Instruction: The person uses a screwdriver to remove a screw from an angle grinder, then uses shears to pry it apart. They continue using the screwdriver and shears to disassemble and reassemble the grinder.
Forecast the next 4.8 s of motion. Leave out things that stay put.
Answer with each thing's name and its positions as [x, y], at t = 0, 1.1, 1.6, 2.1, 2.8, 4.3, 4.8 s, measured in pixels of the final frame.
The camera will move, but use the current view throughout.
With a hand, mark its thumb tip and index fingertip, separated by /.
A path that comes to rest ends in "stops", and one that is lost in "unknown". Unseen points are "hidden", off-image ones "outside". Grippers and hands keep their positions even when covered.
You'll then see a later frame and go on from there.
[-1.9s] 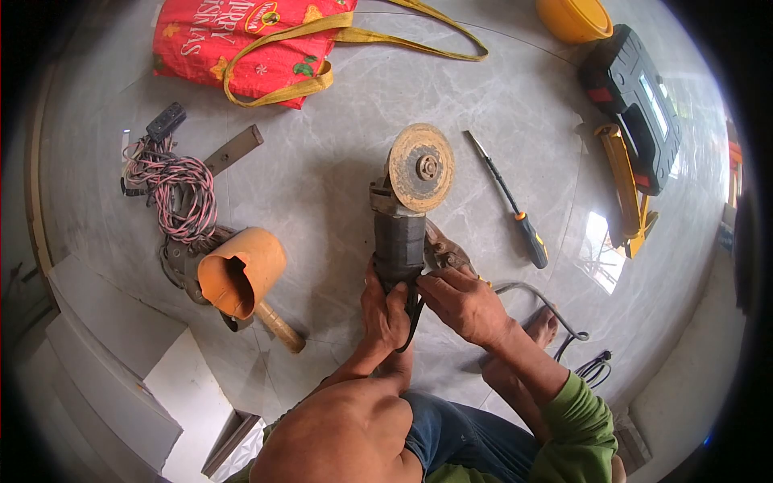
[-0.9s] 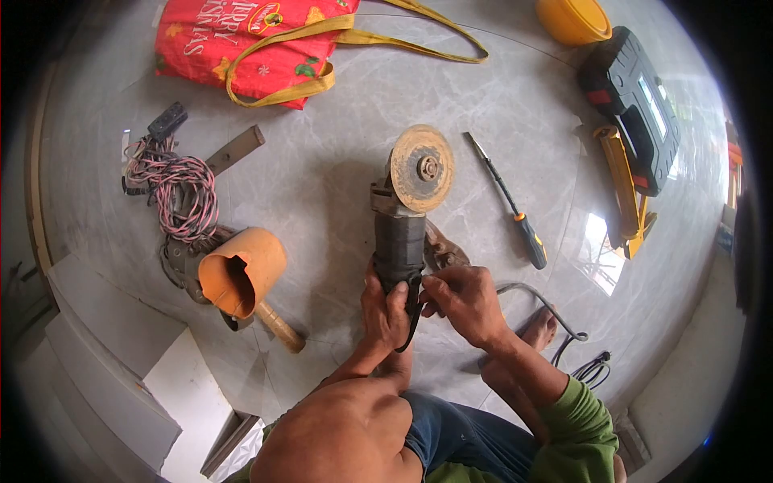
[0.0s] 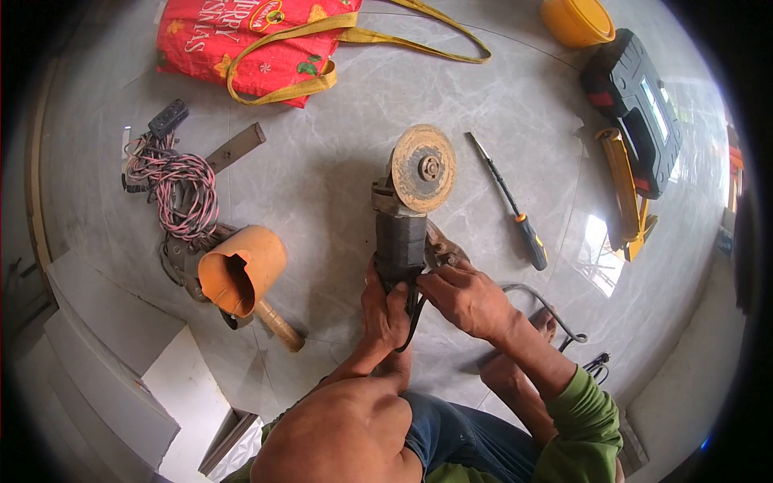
right hand: [435, 294]/[426, 280] [431, 289]/[428, 275] [433, 294]/[423, 279] [422, 286]/[424, 280] [422, 277]/[422, 285] [430, 296]/[423, 275] [426, 294]/[421, 280]

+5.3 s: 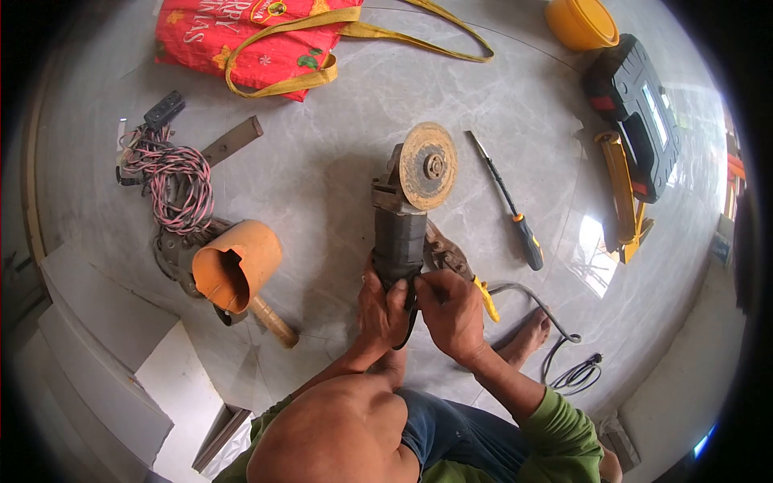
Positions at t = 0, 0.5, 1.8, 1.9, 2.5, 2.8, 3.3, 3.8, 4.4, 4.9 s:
black and orange screwdriver: [513, 210] [513, 210] [513, 210] [513, 210] [513, 210] [513, 211] [521, 295] [501, 344] [500, 337] [494, 332]
left hand: [400, 279]/[376, 244] [398, 279]/[379, 247] [399, 279]/[376, 244] [400, 278]/[377, 246] [396, 279]/[376, 248] [403, 285]/[381, 248] [408, 279]/[382, 252] stops
right hand: [420, 280]/[423, 280] [430, 283]/[433, 281] [429, 289]/[423, 278] [426, 289]/[423, 277] [450, 281]/[452, 269] [515, 234]/[530, 212] [539, 332]/[548, 311] [531, 386]/[537, 362] [536, 378]/[536, 354] [533, 380]/[532, 356]

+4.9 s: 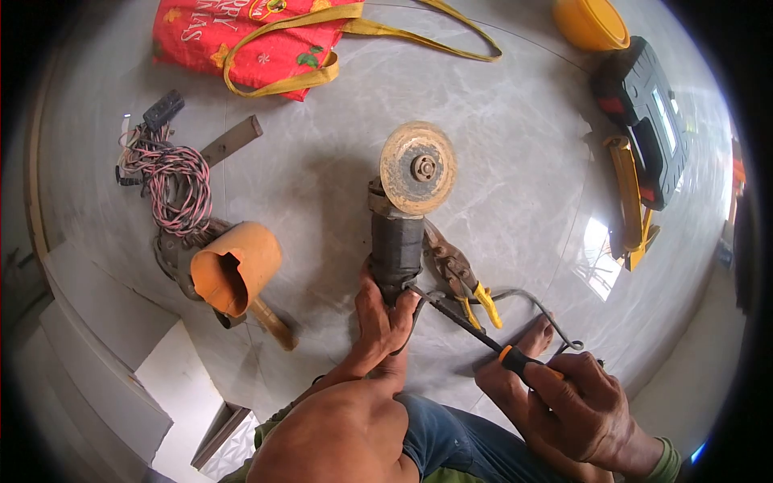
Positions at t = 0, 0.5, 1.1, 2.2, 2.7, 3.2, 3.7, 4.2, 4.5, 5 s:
black and orange screwdriver: [495, 347] [493, 343] [491, 338] [464, 354] [462, 356] [470, 351] [479, 341] [469, 344] [473, 339] [483, 341]
right hand: [533, 395]/[534, 372] [551, 383]/[535, 373] [542, 388]/[530, 365] [532, 417]/[502, 392] [515, 432]/[499, 392] [516, 419]/[509, 379] [531, 408]/[523, 372] [531, 414]/[505, 383] [530, 402]/[512, 377] [537, 411]/[533, 369]

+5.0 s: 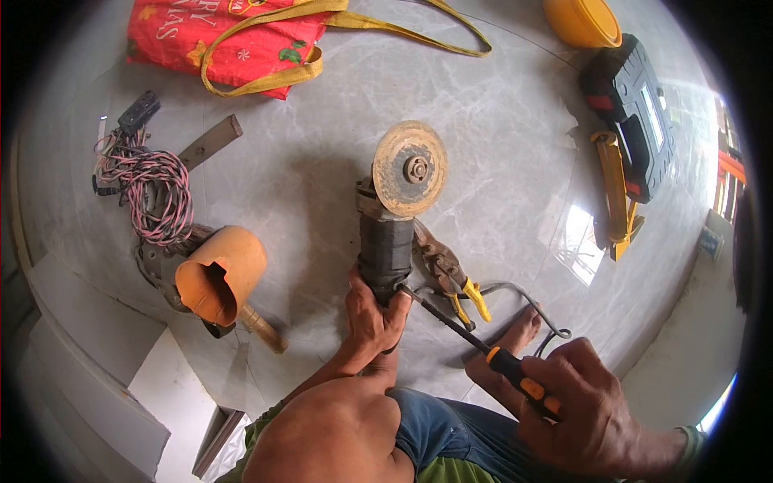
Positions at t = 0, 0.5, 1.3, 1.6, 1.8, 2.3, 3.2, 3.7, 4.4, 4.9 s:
angle grinder: [386, 223] [386, 224] [385, 224] [385, 224] [385, 224] [369, 215] [347, 272] [328, 315] [343, 314] [349, 307]
black and orange screwdriver: [483, 347] [488, 345] [491, 335] [491, 336] [491, 341] [601, 248] [548, 217] stops
left hand: [404, 289]/[361, 254] [405, 290]/[364, 255] [406, 288]/[362, 251] [403, 289]/[361, 253] [403, 289]/[363, 252] [396, 288]/[379, 269] [380, 381]/[418, 310] [353, 403]/[376, 269] [357, 348]/[366, 280] [365, 338]/[370, 278]
right hand: [534, 407]/[530, 368] [522, 405]/[531, 372] [548, 377]/[535, 355] [537, 383]/[534, 354] [541, 377]/[534, 353] [609, 289]/[615, 263] [416, 394]/[424, 340] [400, 410]/[408, 351] [426, 370]/[416, 354] [423, 366]/[415, 350]

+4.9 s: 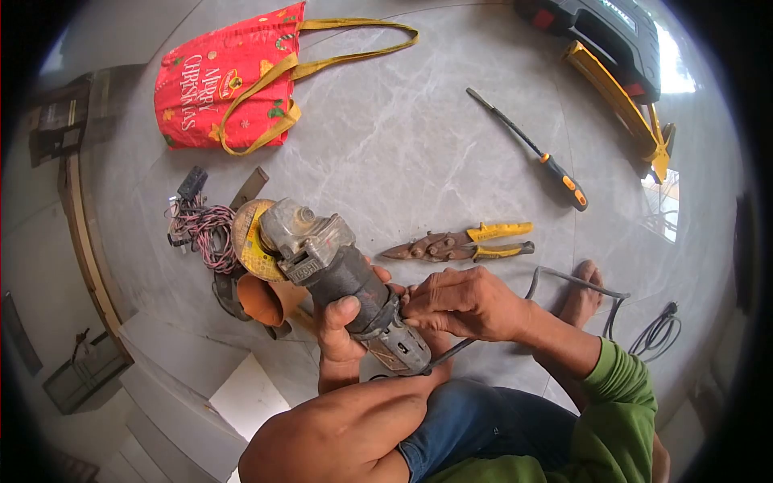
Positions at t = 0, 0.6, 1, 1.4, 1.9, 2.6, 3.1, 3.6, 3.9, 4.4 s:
angle grinder: [338, 277] [339, 276] [343, 279] [356, 269] [361, 257] [356, 248] [373, 222] stops
black and orange screwdriver: [540, 153] [540, 153] [540, 153] [540, 153] [540, 153] [536, 157] [543, 216] [520, 328] [501, 323] [477, 335]
left hand: [348, 298]/[361, 254] [349, 301]/[362, 254] [357, 305]/[365, 258] [353, 287]/[374, 251] [351, 266]/[388, 240] [349, 276]/[385, 231] [370, 237]/[399, 211] [355, 240]/[391, 213] [366, 243]/[395, 215] [352, 228]/[374, 211]
right hand: [421, 329]/[409, 312] [418, 321]/[412, 312] [416, 322]/[417, 318] [421, 325]/[418, 309] [433, 316]/[416, 301] [541, 185]/[553, 158] [563, 251]/[565, 229] [568, 376]/[561, 329] [556, 376]/[543, 323] [533, 395]/[519, 340]

